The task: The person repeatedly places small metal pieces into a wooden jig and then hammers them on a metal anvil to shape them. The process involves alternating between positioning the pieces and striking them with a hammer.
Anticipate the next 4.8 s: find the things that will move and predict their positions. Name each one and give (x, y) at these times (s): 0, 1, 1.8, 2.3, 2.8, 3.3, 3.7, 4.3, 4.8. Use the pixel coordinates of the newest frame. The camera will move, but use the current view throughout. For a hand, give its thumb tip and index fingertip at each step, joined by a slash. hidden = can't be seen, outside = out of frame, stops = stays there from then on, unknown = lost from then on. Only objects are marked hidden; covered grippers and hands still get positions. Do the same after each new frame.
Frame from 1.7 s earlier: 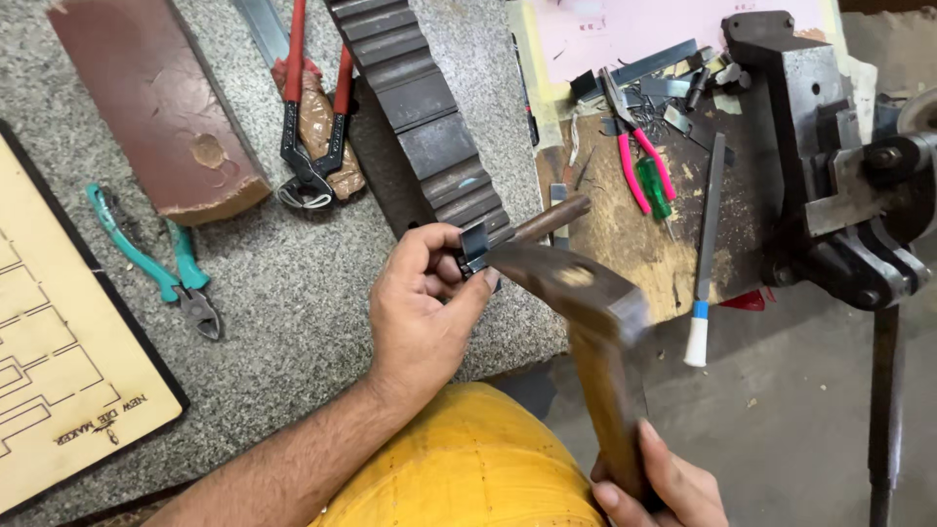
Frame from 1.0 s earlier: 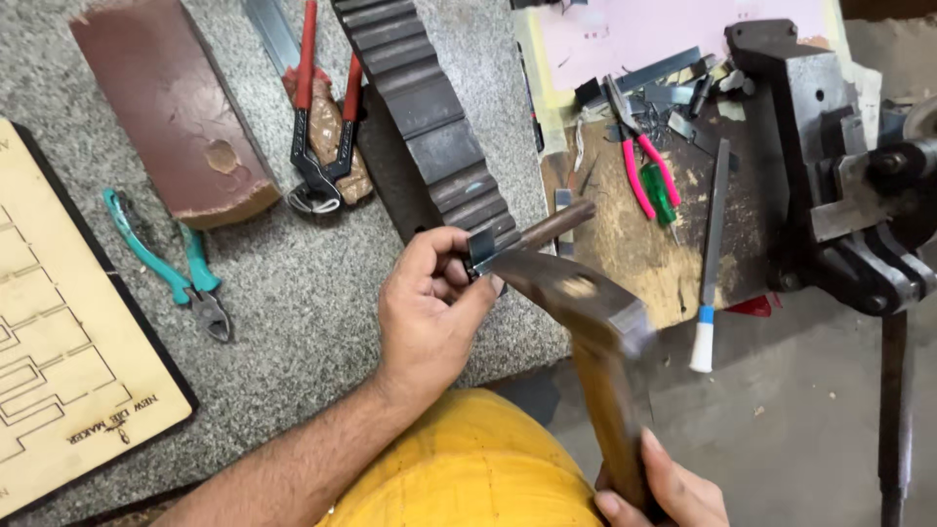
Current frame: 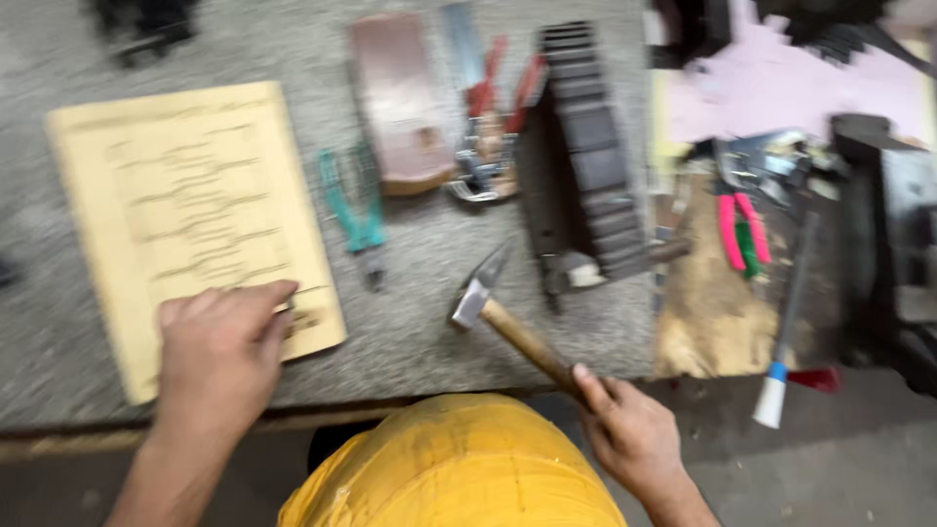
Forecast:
bent dark steel strip: (297, 297) (226, 322) (223, 310) (223, 306) (224, 302) (222, 303) (220, 309) (212, 164) (218, 57)
left hand: (290, 319)/(292, 292) (231, 345)/(227, 337) (229, 340)/(234, 323) (227, 345)/(213, 291) (229, 343)/(214, 281) (222, 334)/(218, 278) (224, 335)/(233, 299) (123, 307)/(97, 275) (11, 332)/outside
right hand: (586, 414)/(581, 370) (298, 317)/(289, 307) (311, 315)/(292, 304) (311, 313)/(293, 302) (311, 311)/(294, 299) (310, 313)/(292, 301) (315, 314)/(298, 305) (273, 157)/(273, 147) (277, 58)/(271, 38)

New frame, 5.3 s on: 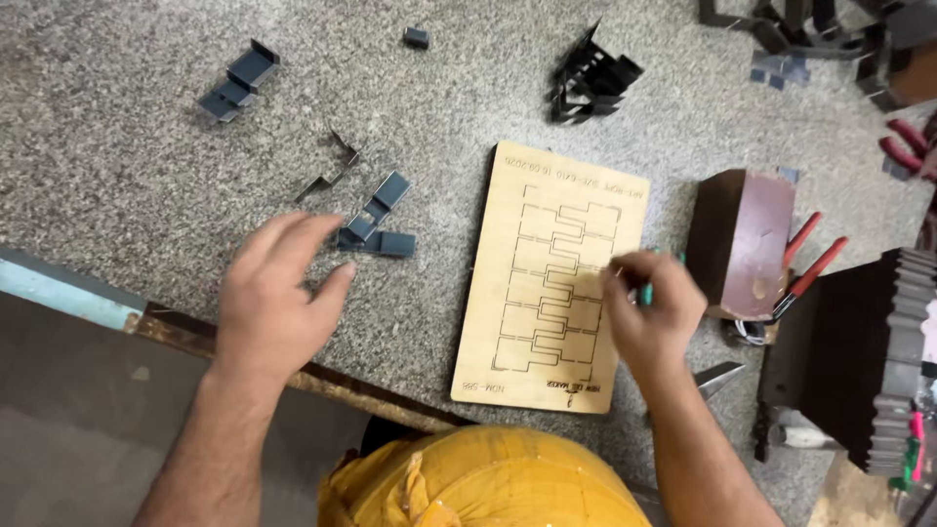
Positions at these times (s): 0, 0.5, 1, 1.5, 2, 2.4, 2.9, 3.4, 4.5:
wooden-handled hammer: (706, 384) (706, 384) (706, 384) (706, 384) (706, 384) (706, 384) (706, 384) (815, 477) outside
bent dark steel strip: (375, 209) (447, 235) (535, 378) (530, 363) (528, 360) (531, 361) (562, 363) (638, 403) (823, 431)
left hand: (346, 265)/(334, 217) (413, 264)/(422, 255) (511, 389)/(529, 335) (510, 375)/(525, 331) (512, 371)/(526, 331) (518, 373)/(534, 333) (534, 368)/(536, 367) (644, 428)/(643, 397) (832, 461)/(831, 423)
right hand: (609, 266)/(617, 264) (572, 342)/(580, 334) (562, 378)/(567, 362) (557, 368)/(562, 354) (554, 367)/(557, 352) (554, 371)/(557, 355) (571, 385)/(587, 353) (684, 497)/(712, 490) outside

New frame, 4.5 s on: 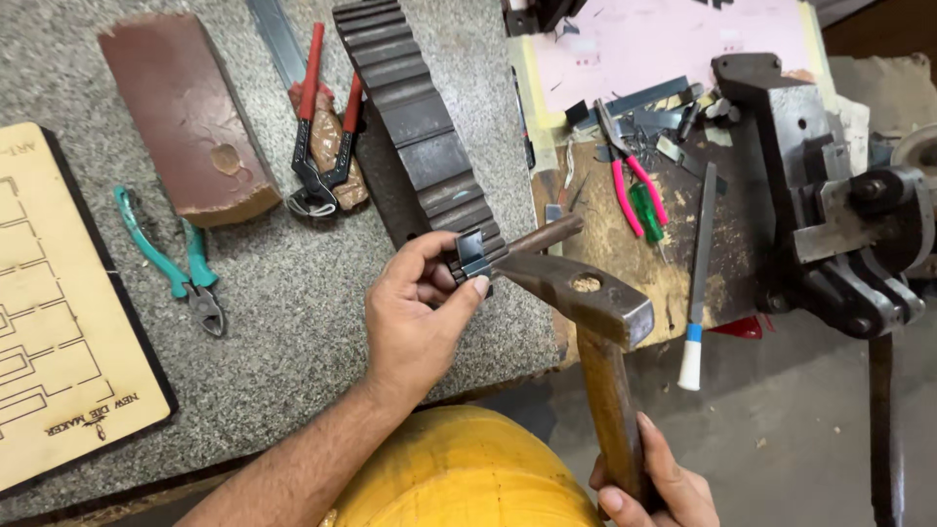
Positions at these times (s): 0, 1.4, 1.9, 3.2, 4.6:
wooden-handled hammer: (603, 359) (565, 349) (582, 358) (349, 361) (349, 361)
bent dark steel strip: (473, 255) (466, 254) (450, 268) (9, 445) (12, 426)
left hand: (482, 285)/(462, 244) (482, 281)/(465, 246) (457, 296)/(440, 254) outside outside
right hand: (612, 494)/(644, 414) (585, 488)/(620, 427) (589, 496)/(627, 429) (62, 427)/(31, 419) (89, 406)/(53, 403)

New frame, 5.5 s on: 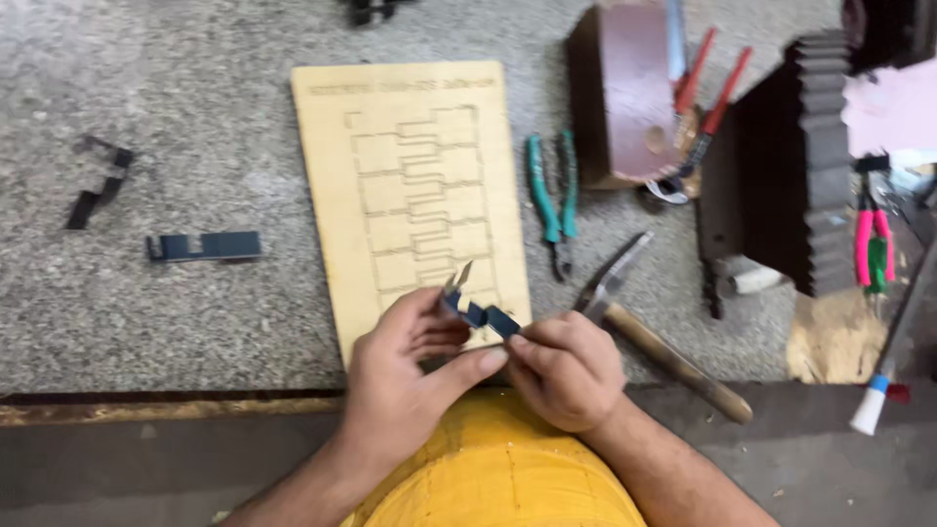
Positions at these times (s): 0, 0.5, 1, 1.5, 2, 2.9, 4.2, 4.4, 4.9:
wooden-handled hammer: (640, 337) (614, 353) (914, 429) (876, 408) (840, 407) (857, 424) (883, 421) (828, 431) (625, 338)
bent dark steel strip: (476, 313) (627, 315) (763, 306) (818, 292) (815, 289) (820, 290) (824, 288) (765, 290) (431, 359)
left hand: (489, 353)/(456, 295) (633, 347)/(628, 301) (767, 338)/(759, 300) (812, 322)/(807, 279) (809, 320)/(803, 284) (815, 318)/(810, 285) (821, 316)/(815, 281) (761, 323)/(754, 284) (427, 387)/(411, 361)
right hand: (501, 342)/(520, 342) (655, 404)/(685, 381) (864, 518)/(877, 468) (857, 526)/(900, 468) (838, 520)/(910, 484) (850, 522)/(888, 488) outside (825, 514)/(895, 482) (680, 402)/(690, 366)

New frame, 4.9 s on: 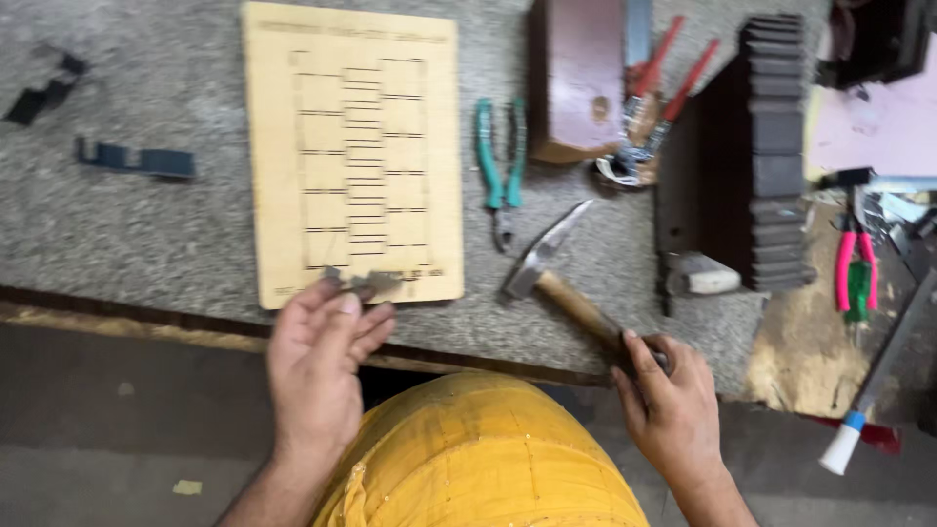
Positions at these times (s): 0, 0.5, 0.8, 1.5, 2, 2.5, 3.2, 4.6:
wooden-handled hammer: (574, 305) (600, 300) (600, 300) (600, 300) (600, 300) (600, 300) (600, 300) (802, 379)
bent dark steel strip: (363, 283) (374, 264) (367, 262) (372, 253) (370, 251) (372, 251) (377, 250) outside
left hand: (351, 305)/(345, 283) (339, 277)/(341, 253) (334, 274)/(330, 265) (327, 257)/(343, 254) (332, 256)/(343, 249) (334, 259)/(342, 248) (331, 254)/(340, 245) outside
right hand: (618, 372)/(628, 333) (403, 268)/(402, 254) (398, 261)/(396, 249) (408, 254)/(401, 241) (407, 251)/(401, 242) (413, 252)/(401, 242) (413, 251)/(403, 240) (776, 428)/(801, 402)

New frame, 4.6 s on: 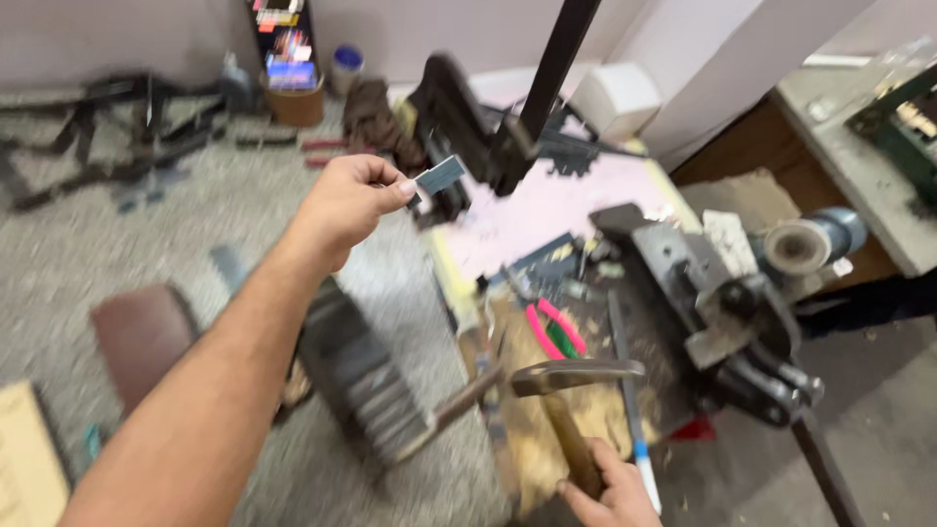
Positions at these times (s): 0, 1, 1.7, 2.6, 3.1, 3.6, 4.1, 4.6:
wooden-handled hammer: (564, 417) (525, 140) (531, 106) (592, 337) (389, 521) (254, 516) (248, 469) (248, 469)
bent dark steel strip: (435, 179) (472, 133) (470, 116) (505, 56) (15, 514) outside hidden hidden
left hand: (414, 188)/(409, 191) (467, 124)/(462, 133) (469, 109)/(464, 119) (466, 85)/(466, 85) outside outside outside unknown
right hand: (559, 486)/(569, 443) (539, 188)/(534, 173) (542, 160)/(538, 143) (593, 385)/(608, 326) outside/(408, 502) outside/(278, 494) (278, 53)/outside outside

